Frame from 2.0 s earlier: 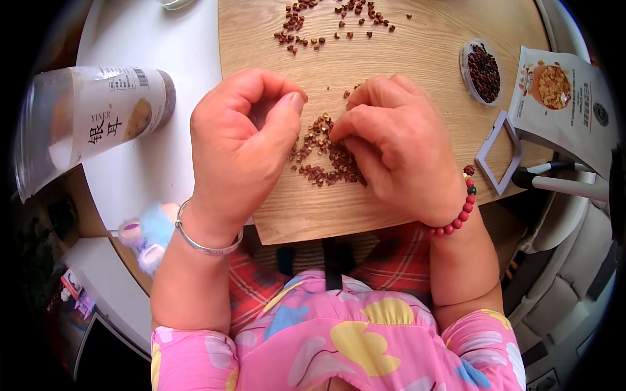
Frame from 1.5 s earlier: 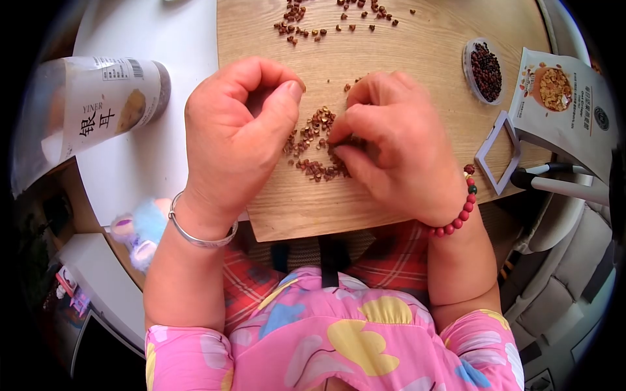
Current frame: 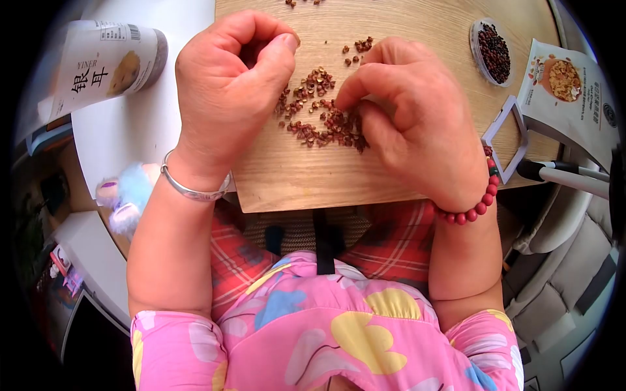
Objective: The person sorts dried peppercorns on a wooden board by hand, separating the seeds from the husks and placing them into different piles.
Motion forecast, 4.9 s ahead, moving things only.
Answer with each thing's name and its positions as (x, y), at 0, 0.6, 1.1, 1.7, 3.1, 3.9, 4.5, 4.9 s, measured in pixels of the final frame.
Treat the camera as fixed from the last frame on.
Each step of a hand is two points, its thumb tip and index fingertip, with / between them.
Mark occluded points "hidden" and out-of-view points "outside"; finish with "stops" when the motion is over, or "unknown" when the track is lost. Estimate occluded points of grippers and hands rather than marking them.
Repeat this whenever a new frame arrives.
pile of reddish peppercorn husks: (321, 115) (315, 113) (316, 116) (309, 117) (312, 117) (335, 114) stops
left hand: (275, 42)/(281, 35) (276, 43)/(281, 39) (285, 37)/(282, 39) (280, 38)/(278, 39) (268, 82)/(262, 79) (290, 108)/(261, 86) (291, 98)/(269, 85) (294, 93)/(266, 83)
right hand: (378, 104)/(356, 98) (359, 95)/(343, 89) (347, 87)/(337, 86) (340, 89)/(331, 87) (339, 95)/(324, 92) (384, 84)/(386, 69) stops

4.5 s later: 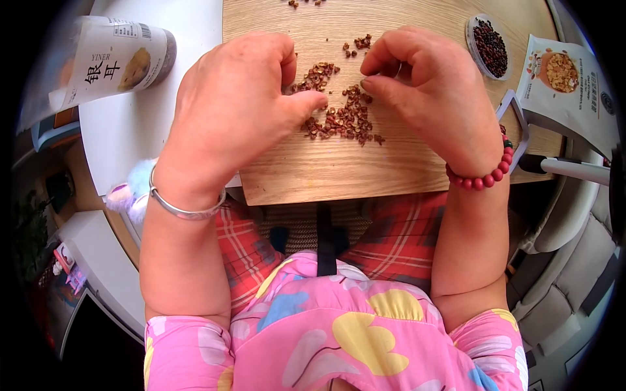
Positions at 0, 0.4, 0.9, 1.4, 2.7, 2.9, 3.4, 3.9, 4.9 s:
pile of reddish peppercorn husks: (337, 109) (337, 109) (337, 109) (335, 112) (314, 109) (332, 109) (353, 110) stops
left hand: (294, 94)/(273, 80) (296, 89)/(270, 79) (305, 91)/(273, 77) (300, 90)/(270, 79) (282, 84)/(268, 77) (282, 82)/(268, 77) (277, 54)/(289, 33) (327, 92)/(342, 83) (318, 56)/(333, 41)
right hand: (379, 78)/(381, 64) (378, 79)/(379, 65) (372, 84)/(371, 70) (365, 92)/(360, 77) (345, 97)/(338, 89) (363, 84)/(356, 72) (412, 53)/(413, 42) (385, 76)/(381, 74) (400, 39)/(394, 35)

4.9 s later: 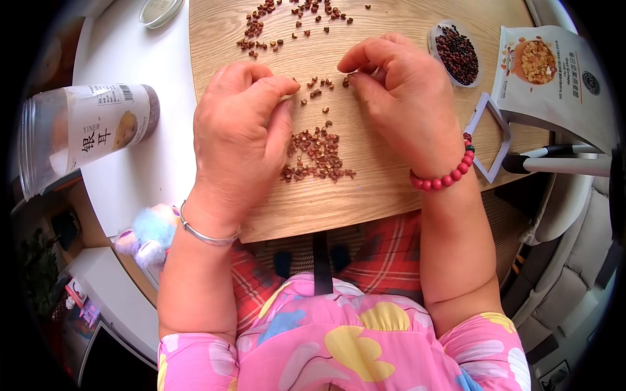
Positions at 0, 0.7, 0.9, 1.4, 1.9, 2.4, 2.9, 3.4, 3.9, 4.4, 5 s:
left hand: (282, 105)/(293, 89) (276, 103)/(303, 86) (279, 106)/(295, 94) (273, 107)/(292, 96) (278, 108)/(298, 98) (286, 108)/(295, 97) (289, 110)/(294, 104) (275, 109)/(285, 104) (264, 106)/(274, 86) (249, 102)/(261, 78) (306, 119)/(321, 92)
right hand: (358, 72)/(352, 69) (365, 77)/(364, 73) (346, 82)/(343, 80) (338, 83)/(336, 83) (365, 61)/(369, 61) (355, 87)/(352, 80) (343, 107)/(333, 109) (323, 100)/(318, 101) (373, 67)/(371, 63) (340, 78)/(329, 73) (392, 42)/(388, 29)

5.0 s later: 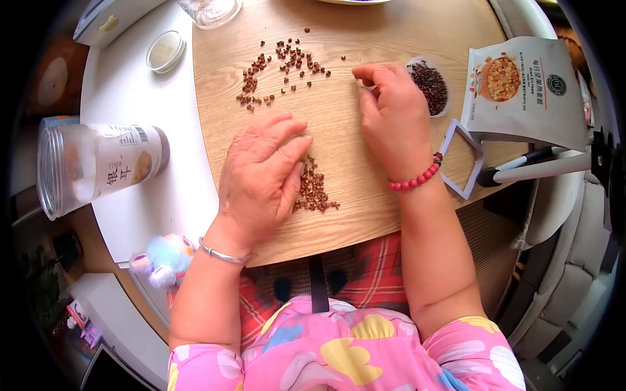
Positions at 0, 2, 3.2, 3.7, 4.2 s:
small bunch of whole peppercorns: (307, 66) (307, 66) (305, 78) (319, 106) (319, 106)
left hand: (295, 163)/(305, 141) (289, 160)/(296, 152) (319, 206)/(322, 177) (269, 164)/(277, 154) (320, 87)/(343, 61)
right hand: (363, 89)/(360, 77) (322, 104)/(324, 114) (314, 107)/(301, 86) (341, 69)/(330, 61) (386, 46)/(381, 35)

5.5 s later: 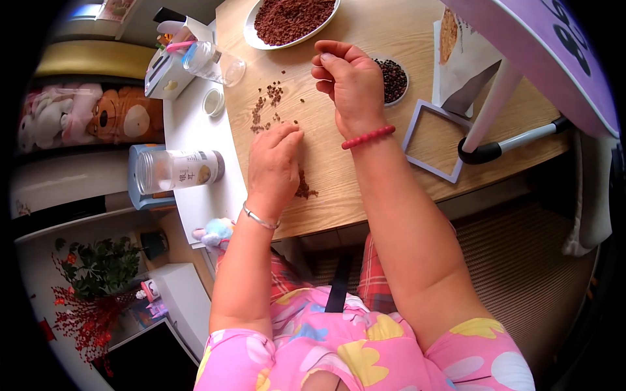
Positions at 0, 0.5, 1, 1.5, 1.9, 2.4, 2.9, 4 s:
single dried peppercorn: (325, 75) (325, 75) (325, 75) (325, 75) (325, 75) (311, 100) (266, 132) (259, 152)
small bunch of whole peppercorns: (289, 124) (289, 124) (280, 129) (253, 123) stops
left hand: (285, 149)/(298, 130) (266, 160)/(272, 142) (264, 146)/(266, 133) (265, 152)/(269, 142) (266, 154)/(267, 145) (264, 155)/(268, 146) (247, 148)/(258, 144) (245, 156)/(245, 151)
right hand: (320, 55)/(315, 47) (301, 104)/(295, 104) (300, 116)/(299, 120) (298, 113)/(293, 110) (319, 98)/(313, 79) (309, 103)/(305, 96) (260, 134)/(260, 129) (254, 150)/(251, 147)

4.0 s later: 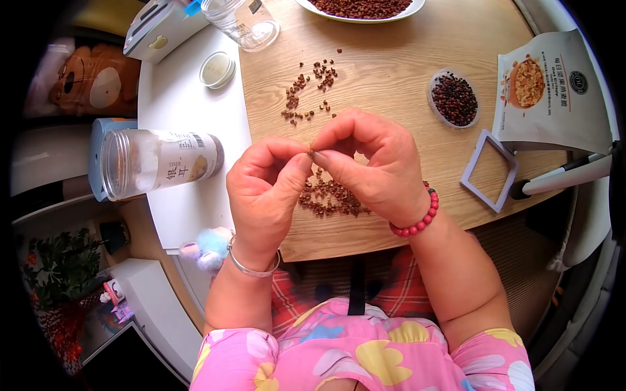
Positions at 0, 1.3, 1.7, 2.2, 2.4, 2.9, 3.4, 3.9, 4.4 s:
single dried peppercorn: (311, 152) (310, 154) (308, 156) (310, 158) (309, 161) (313, 162) (313, 160) (315, 158) (310, 165)
left hand: (305, 161)/(303, 151) (304, 160)/(298, 159) (304, 162)/(297, 161) (303, 163)/(296, 163) (304, 166)/(296, 166) (305, 166)/(299, 168) (306, 164)/(302, 159) (310, 161)/(304, 158) (304, 164)/(304, 166)
right hand: (322, 154)/(317, 148) (317, 153)/(314, 153) (318, 156)/(314, 155) (316, 159)/(315, 159) (316, 161)/(315, 161) (319, 164)/(316, 163) (318, 162)/(317, 162) (322, 161)/(327, 160) (321, 167)/(327, 164)

